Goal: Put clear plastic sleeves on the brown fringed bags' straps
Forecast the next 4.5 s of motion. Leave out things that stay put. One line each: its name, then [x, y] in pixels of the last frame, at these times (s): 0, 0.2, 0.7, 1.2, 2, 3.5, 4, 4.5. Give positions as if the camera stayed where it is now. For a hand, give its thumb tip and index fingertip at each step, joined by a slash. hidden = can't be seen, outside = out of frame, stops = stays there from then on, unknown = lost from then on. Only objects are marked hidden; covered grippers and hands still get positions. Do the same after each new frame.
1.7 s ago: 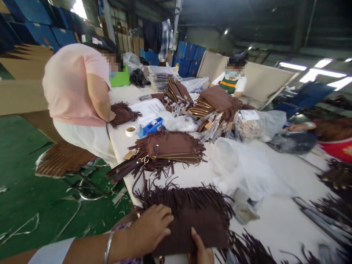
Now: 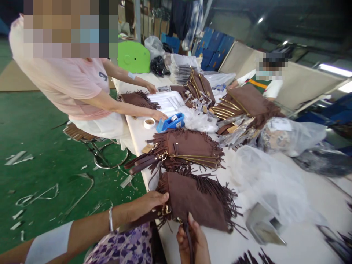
brown fringed bag: [195, 200] [196, 200] [196, 197] [191, 197] [193, 187] stops
clear plastic sleeve: hidden hidden hidden hidden hidden hidden [272, 190] [210, 220]
left hand: [168, 194]/[168, 212] [160, 219]/[158, 217] [146, 224]/[156, 211] [156, 201]/[162, 199] [177, 193]/[189, 189] [181, 197]/[187, 185] [176, 193]/[187, 186] [208, 216]/[205, 205]
right hand: [192, 219]/[185, 219] [185, 216]/[182, 221] [180, 212]/[180, 213] [188, 230]/[187, 225] [239, 211]/[238, 221] [275, 184]/[277, 188] [268, 180]/[270, 187] [220, 218]/[218, 234]

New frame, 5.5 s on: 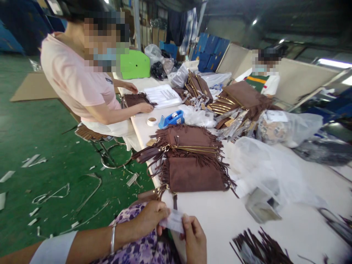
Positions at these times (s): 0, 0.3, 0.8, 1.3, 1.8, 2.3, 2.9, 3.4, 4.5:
clear plastic sleeve: [173, 221] [171, 221] [164, 218] [163, 223] [162, 221] [162, 219] [163, 220] [162, 222] [157, 207]
left hand: [173, 208]/[167, 222] [170, 218]/[164, 217] [163, 203]/[158, 216] [160, 212]/[153, 216] [161, 210]/[157, 213] [161, 201]/[155, 214] [162, 208]/[157, 212] [165, 214]/[156, 214] [154, 208]/[155, 208]
right hand: [187, 216]/[184, 231] [181, 220]/[180, 222] [176, 216]/[178, 232] [175, 216]/[174, 225] [170, 220]/[171, 233] [174, 214]/[172, 227] [169, 224]/[169, 224] [164, 224]/[161, 233] [173, 201]/[176, 209]

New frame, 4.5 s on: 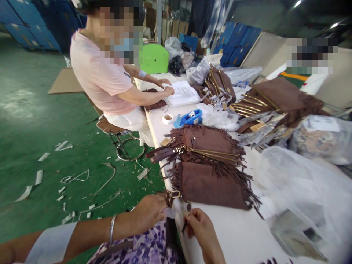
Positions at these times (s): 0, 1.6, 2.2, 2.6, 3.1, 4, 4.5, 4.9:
clear plastic sleeve: [169, 213] [166, 232] [160, 226] [163, 225] [167, 223] [170, 217] [173, 215] [175, 213]
right hand: [186, 211]/[189, 220] [183, 208]/[183, 215] [175, 214]/[172, 219] [176, 213]/[173, 223] [180, 211]/[176, 222] [183, 208]/[179, 217] [179, 212]/[176, 221] [178, 209]/[177, 222]

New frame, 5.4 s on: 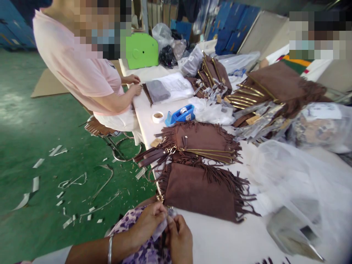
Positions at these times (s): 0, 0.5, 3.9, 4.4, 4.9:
right hand: [170, 215]/[170, 229] [170, 217]/[168, 229] [276, 258]/outside [169, 220]/[165, 223] [167, 217]/[162, 219]

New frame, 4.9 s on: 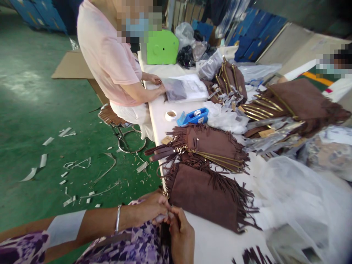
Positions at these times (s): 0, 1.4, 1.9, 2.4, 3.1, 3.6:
clear plastic sleeve: [163, 218] [164, 219] [164, 218] [162, 222] [168, 217] [173, 214]
right hand: [173, 214]/[167, 214] [171, 213]/[167, 220] [170, 213]/[167, 217] [171, 215]/[168, 222] [172, 221]/[170, 223] [173, 222]/[168, 223]

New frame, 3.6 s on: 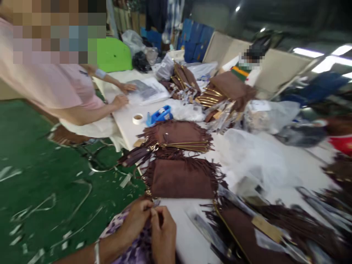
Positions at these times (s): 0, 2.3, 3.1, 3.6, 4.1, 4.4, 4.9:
brown fringed bag: [181, 178] [178, 179] [178, 180] [189, 176] stops
clear plastic sleeve: [153, 208] [146, 217] hidden hidden [160, 206] stops
stack of brown fringed bags with sleeved straps: [253, 235] [236, 218] [240, 210] [242, 206] stops
left hand: [155, 212]/[152, 214] [151, 210]/[151, 213] [159, 197]/[164, 187] [178, 190]/[180, 180] [174, 190]/[181, 180] [174, 189]/[175, 180] [171, 186]/[174, 178]
right hand: [154, 214]/[150, 217] [206, 208]/[205, 203] unknown

